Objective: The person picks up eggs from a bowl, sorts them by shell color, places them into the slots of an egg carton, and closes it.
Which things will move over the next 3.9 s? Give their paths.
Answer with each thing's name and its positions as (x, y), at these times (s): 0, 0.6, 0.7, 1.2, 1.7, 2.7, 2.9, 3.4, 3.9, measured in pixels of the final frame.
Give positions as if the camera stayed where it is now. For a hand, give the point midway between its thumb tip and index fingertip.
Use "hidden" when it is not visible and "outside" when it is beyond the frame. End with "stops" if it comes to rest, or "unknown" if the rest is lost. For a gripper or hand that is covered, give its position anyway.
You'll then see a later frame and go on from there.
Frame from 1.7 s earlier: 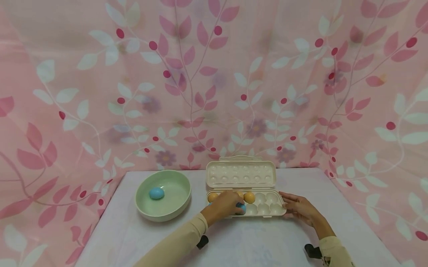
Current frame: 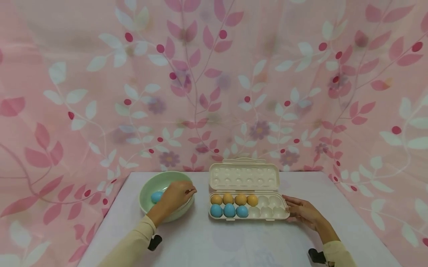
blue egg: (157, 197) (160, 195) (160, 195) (162, 194) (163, 194) (169, 185) (174, 182) (186, 178) (201, 181)
left hand: (194, 193) (168, 195) (165, 196) (163, 195) (163, 196) (171, 186) (176, 184) (187, 179) (203, 182)

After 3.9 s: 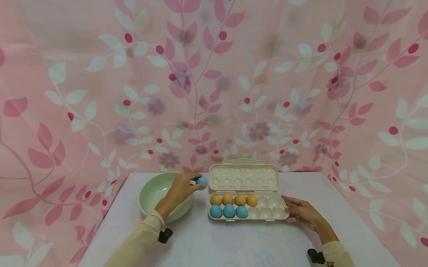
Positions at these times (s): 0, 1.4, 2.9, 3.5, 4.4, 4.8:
blue egg: (201, 182) (249, 201) (255, 211) stops
left hand: (203, 183) (253, 202) (257, 216) (254, 214) (221, 186) (213, 178)
right hand: (284, 204) (284, 204) (284, 204) (284, 204) (282, 205) (285, 191)

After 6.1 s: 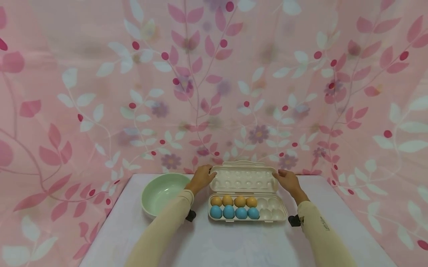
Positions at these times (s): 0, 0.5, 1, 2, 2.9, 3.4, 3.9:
cream plastic egg carton: (245, 194) (245, 194) (246, 195) (248, 198) (245, 207) stops
left hand: (214, 173) (214, 174) (216, 173) (212, 183) (214, 207) (216, 214) (226, 219)
right hand: (275, 172) (272, 171) (276, 170) (285, 181) (272, 208) (271, 215) (264, 217)

